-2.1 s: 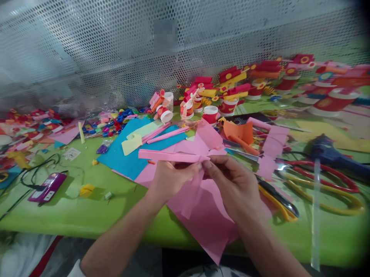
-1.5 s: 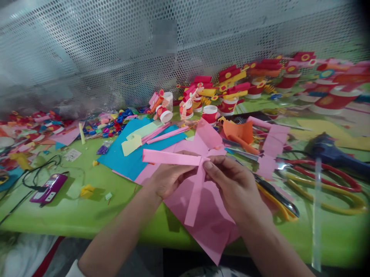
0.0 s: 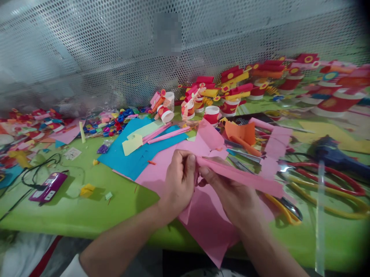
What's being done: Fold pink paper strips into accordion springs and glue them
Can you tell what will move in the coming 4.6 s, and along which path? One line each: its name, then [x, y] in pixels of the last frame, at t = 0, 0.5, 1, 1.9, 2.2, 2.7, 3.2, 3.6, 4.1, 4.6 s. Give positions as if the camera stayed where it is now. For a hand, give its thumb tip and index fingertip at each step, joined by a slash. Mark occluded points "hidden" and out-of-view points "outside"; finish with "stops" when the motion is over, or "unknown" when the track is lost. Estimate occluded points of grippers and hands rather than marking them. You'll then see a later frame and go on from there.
joined pink paper strips: [200, 162] [202, 162] [201, 162] [206, 161] [207, 160] [205, 162] [206, 164] [203, 169] [202, 166] [190, 157]
left hand: [195, 155]/[195, 160] [195, 158]/[197, 161] [197, 159]/[197, 164] [204, 158]/[202, 164] [203, 160]/[201, 163] [200, 158]/[201, 163] [203, 160]/[204, 158] [195, 168]/[205, 169] [198, 164]/[204, 165] [190, 151]/[186, 159]
right hand: [200, 167]/[197, 166] [208, 164]/[207, 165] [199, 164]/[201, 159] [208, 159]/[205, 159] [208, 160]/[206, 159] [209, 161]/[208, 163] unknown

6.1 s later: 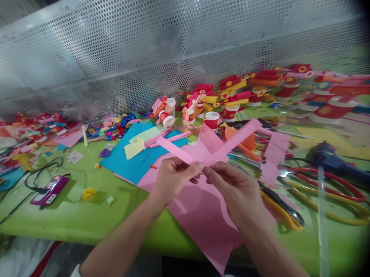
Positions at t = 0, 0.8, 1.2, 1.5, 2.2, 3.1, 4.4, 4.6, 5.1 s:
left hand: [204, 162]/[203, 168] [199, 162]/[198, 168] [202, 163]/[199, 164] [201, 162]/[203, 162] [208, 168]/[212, 165] [206, 174]/[206, 169] [204, 163]/[204, 163] [200, 157]/[202, 158] [200, 158]/[200, 162]
right hand: [203, 167]/[204, 171] [208, 172]/[199, 167] [210, 173]/[198, 166] [209, 168]/[205, 167] [207, 168]/[209, 167] [204, 167]/[207, 176] [205, 164]/[203, 163] [204, 166]/[207, 154] [204, 167]/[207, 168]

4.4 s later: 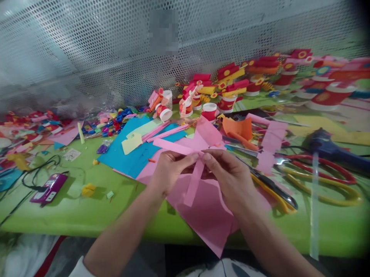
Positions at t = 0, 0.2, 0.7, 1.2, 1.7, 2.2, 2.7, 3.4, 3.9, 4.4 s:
left hand: [201, 154]/[202, 154] [197, 149]/[199, 150] [197, 149]/[198, 153] [198, 149]/[200, 158] [214, 162]/[209, 157] [208, 159]/[206, 161] [203, 156]/[200, 161] [204, 154]/[205, 154] [201, 156]/[195, 158] [203, 154]/[196, 156]
right hand: [202, 155]/[200, 154] [202, 156]/[204, 145] [201, 158]/[204, 159] [203, 156]/[202, 153] [208, 153]/[207, 154] [209, 155]/[207, 157] [203, 153]/[200, 156] [205, 154]/[203, 153] [201, 158]/[203, 157] [203, 158]/[202, 157]

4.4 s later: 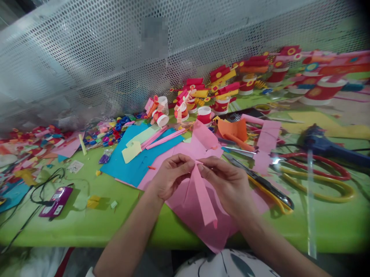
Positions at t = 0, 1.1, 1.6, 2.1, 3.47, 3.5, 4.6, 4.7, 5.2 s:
joined pink paper strips: [196, 166] [194, 163] [198, 164] [194, 163] [186, 154] [186, 154] [194, 158] stops
left hand: [196, 162]/[191, 163] [190, 159]/[189, 168] [191, 161]/[193, 170] [192, 158]/[191, 169] [182, 152]/[185, 161] [182, 150]/[184, 158] [192, 160]/[194, 161] [191, 159]/[194, 159] [192, 155]/[195, 159]
right hand: [197, 166]/[196, 164] [191, 169]/[190, 158] [199, 162]/[198, 161] [193, 163]/[192, 161] [198, 159]/[196, 157] [195, 162]/[194, 156] [193, 164]/[197, 162] stops

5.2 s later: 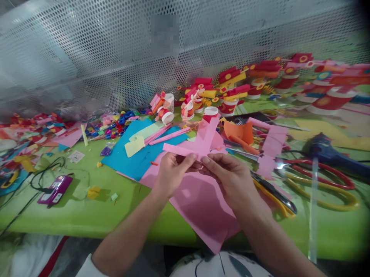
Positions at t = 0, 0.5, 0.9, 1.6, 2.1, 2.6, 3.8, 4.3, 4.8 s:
joined pink paper strips: [199, 153] [200, 155] [199, 156] [198, 160] stops
left hand: [201, 153]/[202, 157] [200, 158]/[201, 159] [201, 157]/[201, 159] [196, 155]/[199, 160] [202, 162]/[199, 158] [203, 161]/[200, 158] [203, 158]/[203, 158] [201, 156]/[201, 160] [204, 162]/[202, 160]

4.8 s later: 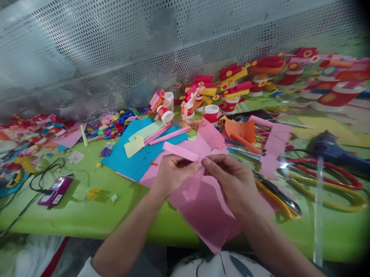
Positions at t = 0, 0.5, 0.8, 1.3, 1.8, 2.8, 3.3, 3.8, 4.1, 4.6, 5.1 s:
left hand: [205, 162]/[203, 161] [203, 165]/[203, 161] [198, 168]/[204, 164] [201, 159]/[203, 162] [202, 163]/[201, 161] [198, 156]/[197, 158] [203, 158]/[200, 160] [208, 163]/[201, 165] [206, 161]/[201, 165] [206, 166]/[201, 170] [197, 156]/[192, 162]
right hand: [203, 159]/[204, 161] [202, 160]/[202, 164] [205, 159]/[207, 163] [206, 161]/[207, 163] [205, 171]/[206, 167] [202, 168]/[198, 159] [204, 162]/[205, 157] [200, 167]/[200, 162] [204, 166]/[205, 164] [204, 165]/[203, 164] [215, 160]/[209, 159]

